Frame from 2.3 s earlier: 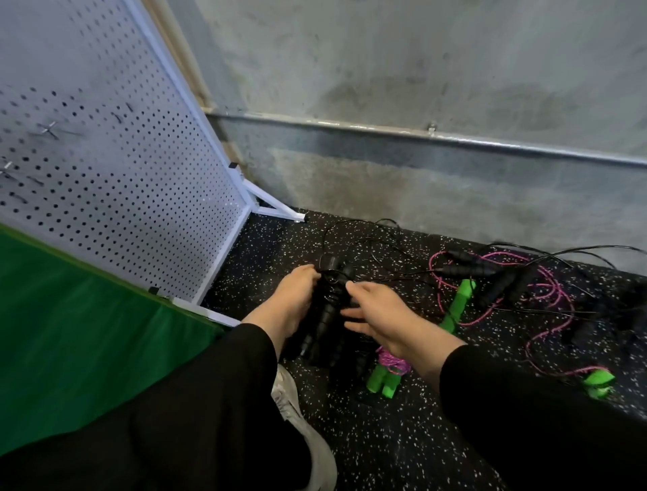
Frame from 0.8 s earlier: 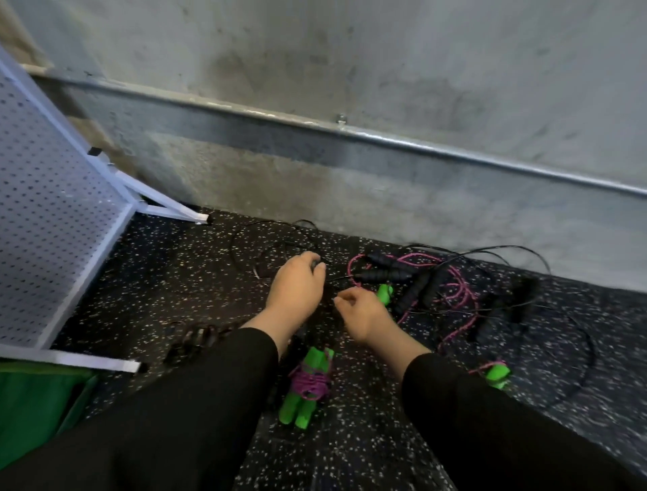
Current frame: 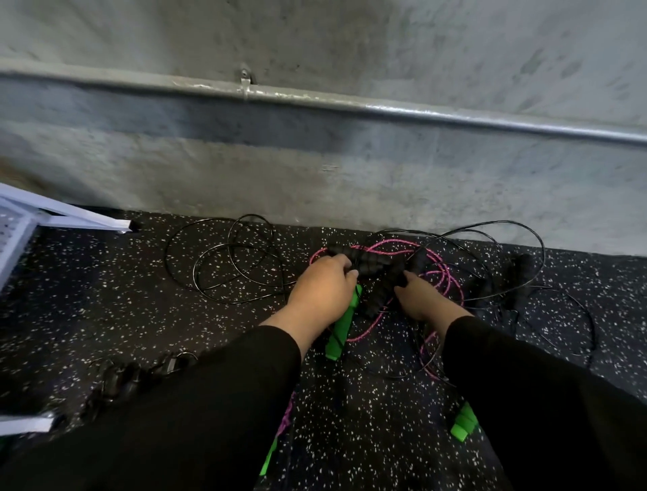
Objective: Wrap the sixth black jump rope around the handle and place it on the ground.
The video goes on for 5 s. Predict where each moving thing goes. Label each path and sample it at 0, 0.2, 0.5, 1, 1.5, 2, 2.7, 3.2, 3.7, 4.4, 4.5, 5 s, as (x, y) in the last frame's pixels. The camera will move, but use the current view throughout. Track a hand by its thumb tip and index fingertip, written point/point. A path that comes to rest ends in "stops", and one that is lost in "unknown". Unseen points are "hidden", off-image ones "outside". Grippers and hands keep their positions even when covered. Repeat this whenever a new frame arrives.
black jump rope with foam handles: (408, 271) (413, 269) (437, 260) outside hidden (554, 296) outside (547, 208) outside (590, 178) (605, 190) (546, 233)
left hand: (354, 268)/(348, 263) (355, 270)/(350, 264) (368, 262)/(362, 254) (573, 238)/(497, 31) unknown
right hand: (400, 287)/(405, 275) (399, 278)/(411, 275) (447, 251)/(438, 261) unknown

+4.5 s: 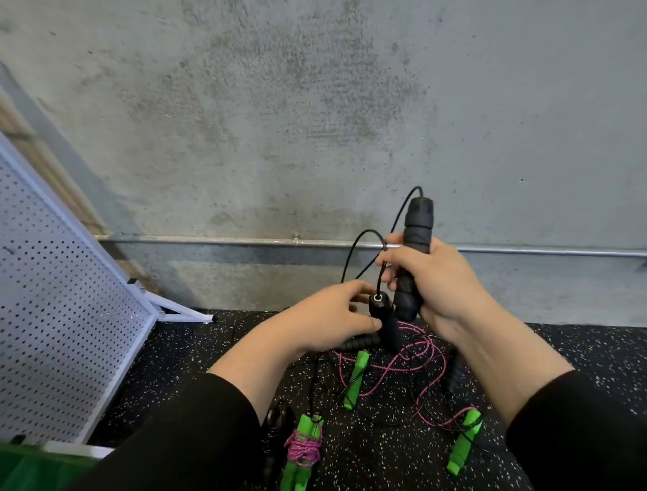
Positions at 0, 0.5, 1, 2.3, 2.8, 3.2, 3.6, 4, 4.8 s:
black jump rope with foam handles: (406, 275) (394, 288) (373, 281) (399, 259) (400, 246) (389, 241) (364, 260) (392, 269) (375, 265)
left hand: (381, 321)/(380, 296) (361, 266)/(361, 282) (348, 249)/(351, 266) (320, 202)/(352, 214) (367, 247)/(365, 274) (369, 260)/(374, 269) (358, 241)/(357, 265) (376, 246)/(368, 277) (353, 229)/(372, 284)
right hand: (383, 258)/(385, 241) (390, 267)/(397, 268) (372, 266)/(365, 274) (404, 237)/(352, 254) (415, 222)/(377, 240) (388, 253)/(377, 234) (365, 271)/(364, 231) (380, 283)/(383, 256) (386, 293)/(365, 240)

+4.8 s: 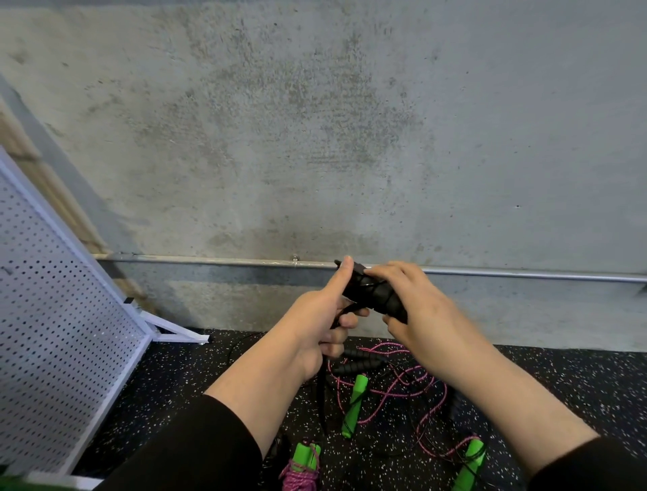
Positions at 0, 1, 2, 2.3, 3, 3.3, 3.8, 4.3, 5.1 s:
black jump rope with foam handles: (374, 293) (402, 301) (373, 304) (384, 293) (400, 259) (381, 270) (376, 279) (379, 277) (399, 267)
left hand: (352, 257)/(371, 312) (365, 278)/(368, 287) (378, 276)/(373, 316) (360, 260)/(365, 284) (367, 262)/(383, 294) (359, 262)/(373, 299) (360, 257)/(375, 299) (362, 272)/(357, 291) (354, 256)/(371, 294)
right hand: (385, 321)/(364, 268) (383, 283)/(384, 282) (368, 327)/(362, 262) (395, 284)/(383, 287) (406, 288)/(404, 256) (401, 270)/(387, 248) (383, 312)/(389, 280) (408, 263)/(391, 263) (401, 295)/(410, 267)

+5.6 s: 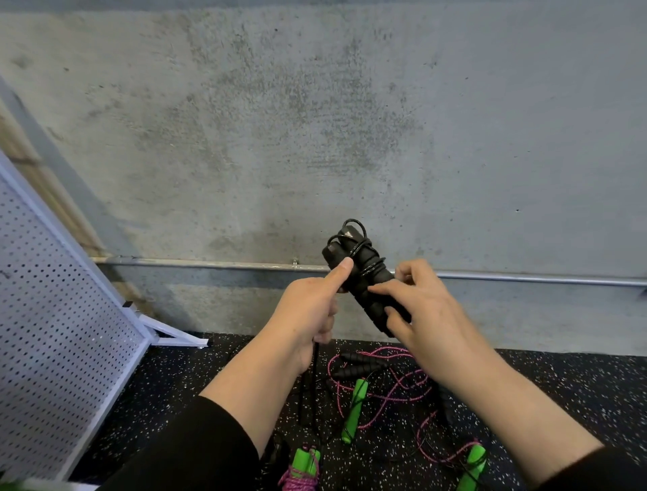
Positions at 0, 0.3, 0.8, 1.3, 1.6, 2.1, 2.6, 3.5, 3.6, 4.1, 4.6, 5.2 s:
black jump rope with foam handles: (367, 278) (361, 275) (375, 264) (375, 275) (384, 277) (401, 252) (381, 272) (378, 263) (389, 253) (383, 273) (392, 283) (397, 269)
left hand: (351, 260)/(343, 288) (353, 263)/(338, 289) (357, 260)/(363, 283) (357, 257)/(353, 285) (358, 256)/(358, 282) (364, 275)/(382, 288) (373, 270)/(379, 300) (372, 268)/(375, 300) (368, 264)/(378, 298) (366, 254)/(365, 286) (365, 255)/(356, 288) (372, 259)/(375, 296)
right hand: (384, 310)/(367, 286) (370, 311)/(365, 284) (398, 273)/(382, 272) (373, 311)/(391, 277) (411, 268)/(377, 288) (433, 249)/(408, 258) (383, 297)/(400, 255) (405, 266)/(381, 275) (415, 261)/(396, 261) (382, 307)/(389, 259) (408, 269)/(377, 291) (389, 293)/(404, 258)

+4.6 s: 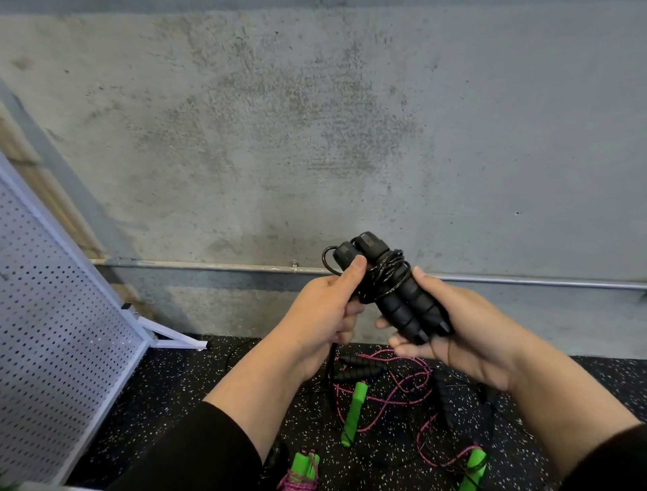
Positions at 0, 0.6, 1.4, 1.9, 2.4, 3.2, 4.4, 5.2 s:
black jump rope with foam handles: (392, 286) (397, 273) (389, 282) (395, 258) (376, 281) (396, 264) (379, 281) (387, 276)
left hand: (365, 258)/(356, 292) (372, 262)/(375, 299) (366, 262)/(355, 298) (369, 263)/(381, 295) (367, 263)/(370, 295) (371, 263)/(380, 301) (366, 266)/(371, 294) (365, 258)/(387, 291)
right hand: (409, 273)/(378, 295) (390, 297)/(404, 261) (416, 267)/(378, 289) (421, 260)/(412, 246) (373, 315)/(386, 259) (410, 268)/(402, 274) (409, 254)/(394, 273) (386, 293)/(395, 264)

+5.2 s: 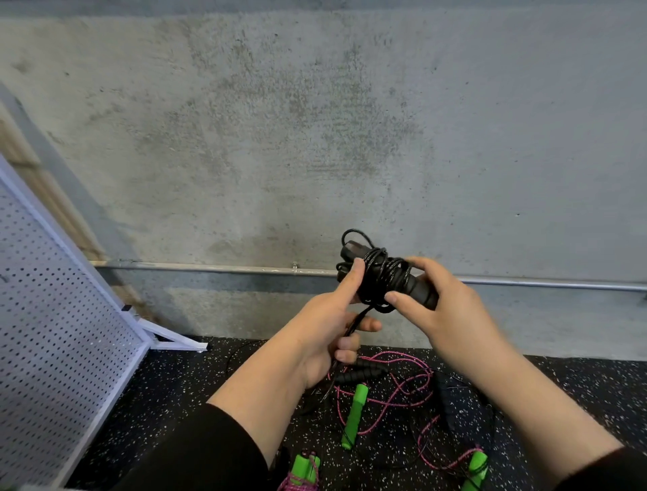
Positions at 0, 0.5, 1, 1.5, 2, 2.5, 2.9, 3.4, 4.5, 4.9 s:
black jump rope with foam handles: (387, 278) (391, 299) (387, 300) (423, 285) (403, 294) (401, 291) (399, 295) (403, 294) (387, 305) (383, 316)
left hand: (365, 260)/(387, 293) (372, 269)/(382, 304) (369, 271)/(367, 289) (370, 288)/(370, 308) (358, 267)/(369, 247) (362, 266)/(361, 246) (366, 268)/(365, 248) (365, 272)/(363, 252) (349, 275)/(355, 276) (351, 275)/(364, 271)
right hand: (386, 295)/(395, 266) (393, 278)/(385, 275) (371, 312)/(383, 266) (421, 255)/(431, 254) (398, 272)/(403, 262) (396, 270)/(404, 258) (385, 283)/(395, 264) (383, 294)/(395, 270) (383, 300)/(403, 247) (385, 300)/(374, 291)

